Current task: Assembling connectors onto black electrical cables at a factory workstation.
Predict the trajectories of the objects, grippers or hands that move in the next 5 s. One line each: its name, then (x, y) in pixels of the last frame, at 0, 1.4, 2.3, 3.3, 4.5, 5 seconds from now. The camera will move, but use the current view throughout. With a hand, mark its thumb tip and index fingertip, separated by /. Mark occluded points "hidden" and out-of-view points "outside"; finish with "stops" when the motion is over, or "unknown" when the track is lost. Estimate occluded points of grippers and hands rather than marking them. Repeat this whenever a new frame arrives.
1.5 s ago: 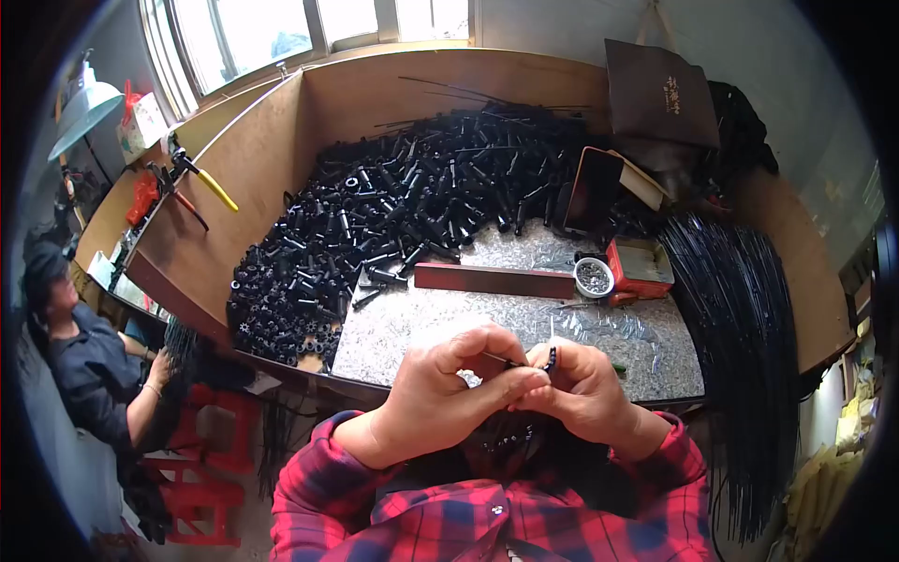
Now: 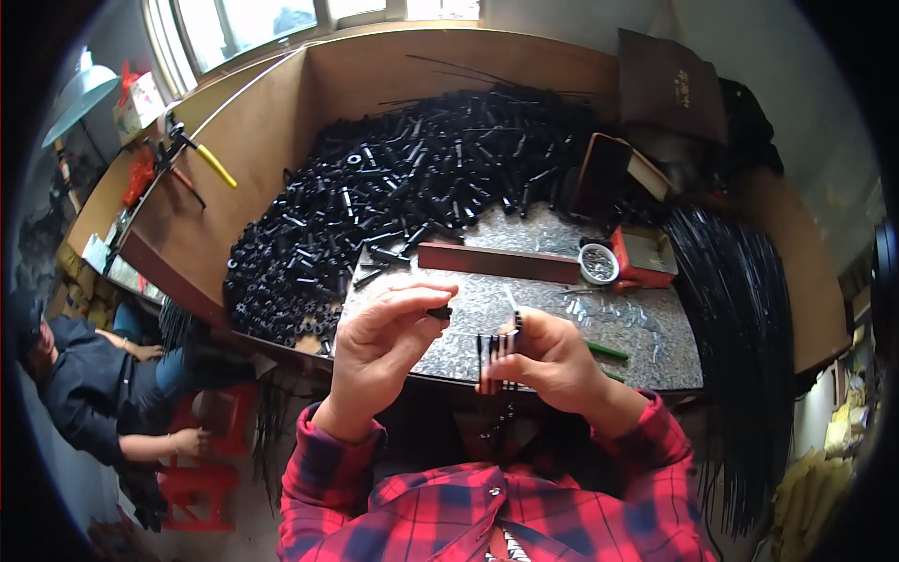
black plastic connector: (440, 312) (476, 322) (482, 365) (553, 322) (415, 369) (412, 373)
bundle of thin black rods: (497, 379) (493, 387) (487, 409) (529, 385) (421, 387) hidden
green-handled pincers: (604, 360) (604, 360) (604, 360) (604, 360) (604, 360) (547, 346)
thin silver wire: (511, 301) hidden hidden (580, 307) (464, 379) (431, 376)
left hand: (438, 327)/(447, 298) (456, 334)/(466, 316) (478, 378)/(491, 348) (559, 357)/(551, 298) (434, 361)/(418, 336) (436, 370)/(426, 365)
right hand: (495, 364)/(494, 347) (476, 351)/(474, 360) (479, 390)/(472, 385) (540, 368)/(541, 349) (492, 391)/(514, 386) (576, 376)/(593, 355)

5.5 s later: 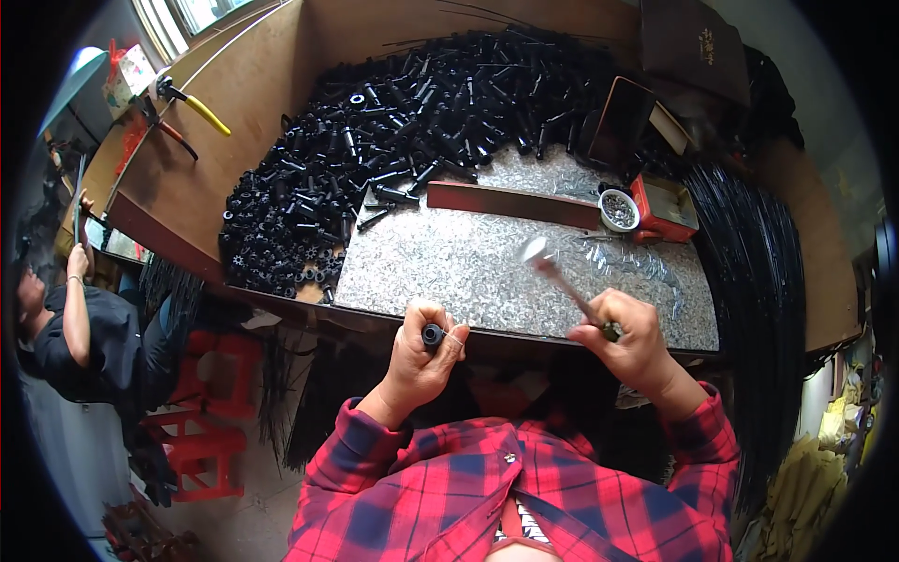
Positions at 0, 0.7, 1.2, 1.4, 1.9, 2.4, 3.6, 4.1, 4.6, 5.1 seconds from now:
black plastic connector: (433, 334) (438, 342) (447, 361) (444, 360) (454, 359) (450, 355) hidden (430, 366) (459, 349) (461, 351)
green-handled pincers: (569, 288) (516, 322) (518, 392) (521, 386) (522, 380) (510, 369) (598, 198) (583, 190) (552, 304) (538, 319)
left hand: (460, 330)/(441, 326) (496, 349)/(456, 311) (487, 413)/(478, 351) (491, 408)/(473, 358) (499, 412)/(484, 358) (498, 404)/(484, 339) unknown
right hand: (576, 332)/(605, 321) (563, 321)/(588, 301) (558, 446)/(553, 423) (550, 440)/(548, 388) (559, 417)/(556, 379) (562, 394)/(543, 370) (627, 216)/(627, 205) (616, 208)/(619, 200) (492, 340)/(495, 328) (483, 353)/(484, 341)

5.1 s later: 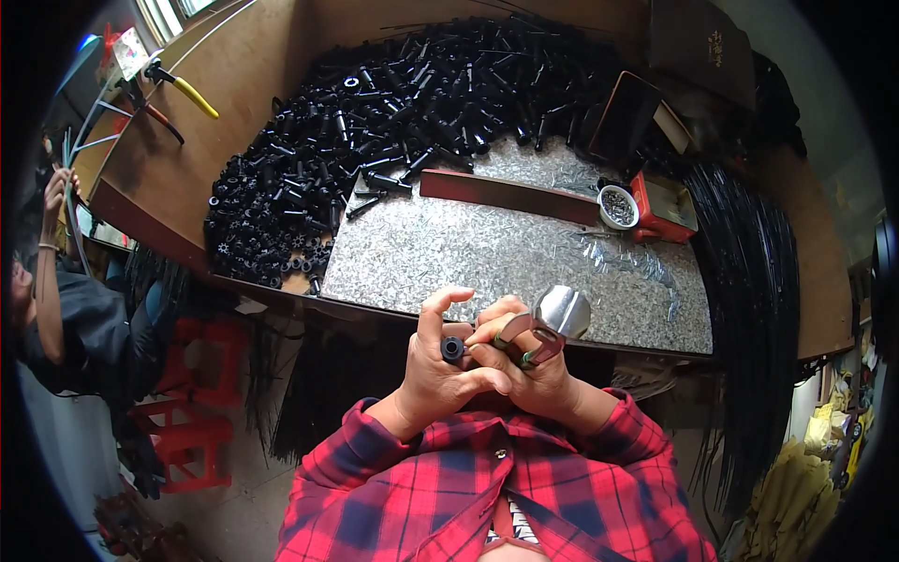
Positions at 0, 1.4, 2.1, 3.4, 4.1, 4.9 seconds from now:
black plastic connector: (452, 348) (450, 354) (429, 351) (417, 344) (426, 346) (85, 384)
green-handled pincers: (542, 329) (494, 329) (503, 289) (489, 361) (495, 367) (561, 278)
left hand: (511, 384)/(463, 292) (503, 398)/(461, 300) (484, 398)/(445, 293) (483, 382)/(442, 297) (482, 360)/(452, 315) (63, 391)/(88, 324)
right hand: (475, 352)/(476, 339) (470, 358)/(469, 344) (464, 365)/(480, 337) (546, 382)/(521, 329) (560, 387)/(528, 348) (581, 313)/(582, 261)

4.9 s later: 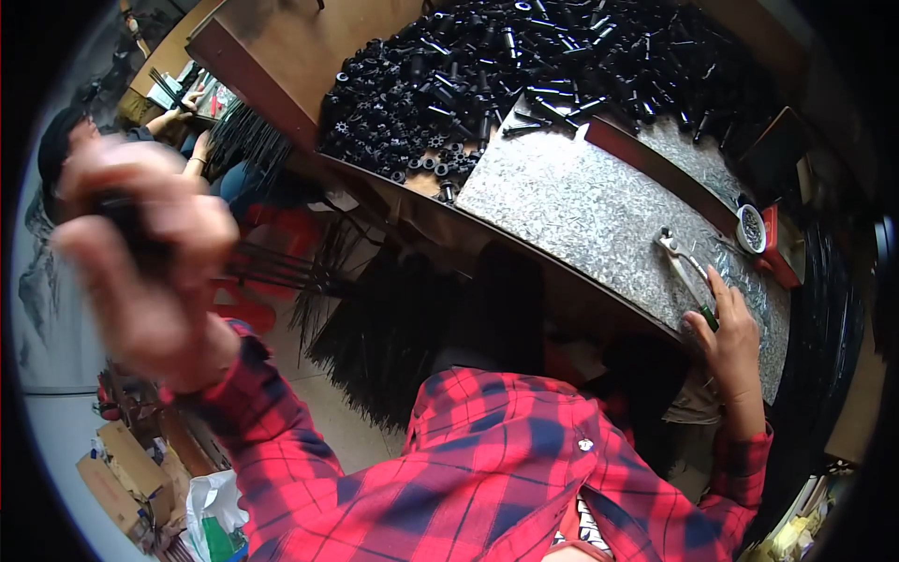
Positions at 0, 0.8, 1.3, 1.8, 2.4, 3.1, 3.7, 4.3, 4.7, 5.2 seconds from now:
black plastic connector: (126, 218) (339, 298) (310, 284) hidden hidden hidden hidden hidden hidden hidden
green-handled pincers: (690, 277) (723, 304) stops
left hand: (85, 223)/(166, 132) (355, 283)/(353, 275) (332, 262)/(335, 262) (393, 264)/(374, 244) (420, 346)/(412, 334) (542, 311)/(546, 299) (673, 281)/(689, 263) (677, 357)/(699, 338) (628, 345)/(643, 320) (620, 339)/(630, 308)
right hand: (699, 318)/(718, 269) (712, 309)/(722, 269) (715, 307)/(723, 266) (708, 311)/(717, 268) (716, 319)/(728, 278) (814, 412)/(824, 417) (818, 423)/(823, 425) (817, 414)/(821, 418) (831, 408)/(836, 408) unknown

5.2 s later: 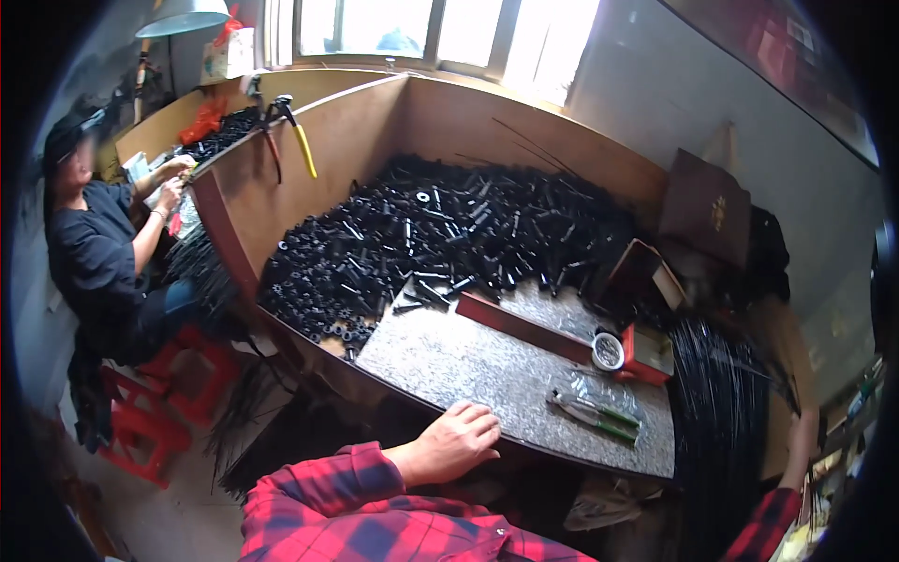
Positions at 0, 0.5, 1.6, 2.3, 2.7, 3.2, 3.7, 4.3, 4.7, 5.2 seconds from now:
bundle of thin black rods: (780, 377) (794, 319) (535, 290) (518, 306) (563, 288) (486, 385) (501, 367) (514, 362) stops
left hand: (494, 458)/(498, 433) (500, 442)/(509, 421) (572, 396)/(549, 261) (503, 266)/(504, 238) (552, 258)/(564, 251) (497, 400)/(536, 377) (488, 449)/(517, 401) (493, 454)/(520, 392) stops
right hand: (796, 421)/(802, 419) (792, 350)/(793, 361) (579, 370)/(587, 340) (574, 485)/(565, 421) (596, 457)/(578, 429) (491, 476)/(492, 482) (484, 468)/(487, 449) (653, 360)/(651, 353) (651, 362)/(652, 356) (654, 365)/(657, 361)

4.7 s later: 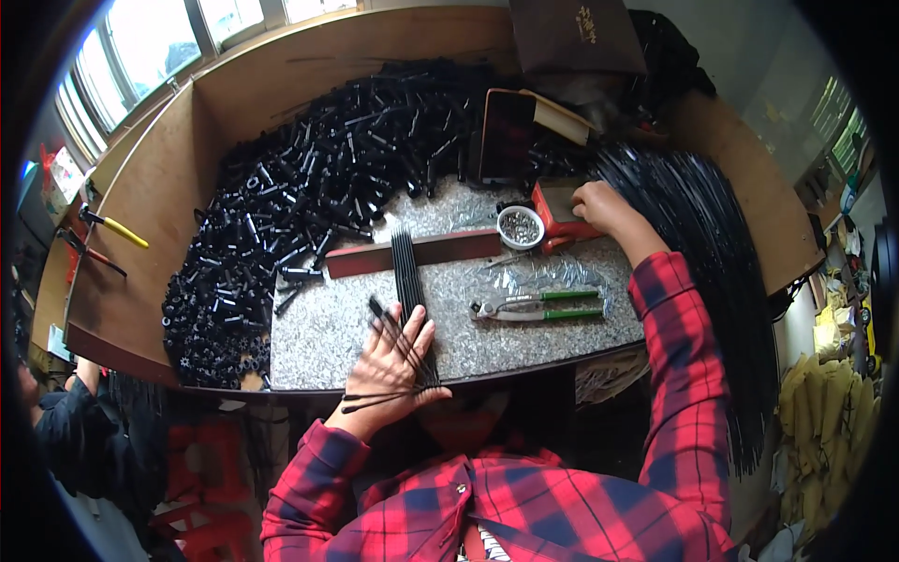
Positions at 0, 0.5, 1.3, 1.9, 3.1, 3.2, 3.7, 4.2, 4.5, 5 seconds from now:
right hand: (578, 210)/(577, 202) (584, 212)/(585, 205) (450, 237)/(438, 231) (449, 235)/(439, 229) (445, 234)/(441, 230) (444, 234)/(440, 230) (437, 235)/(432, 232) (452, 233)/(447, 231) (447, 232)/(421, 226) (445, 232)/(424, 221)

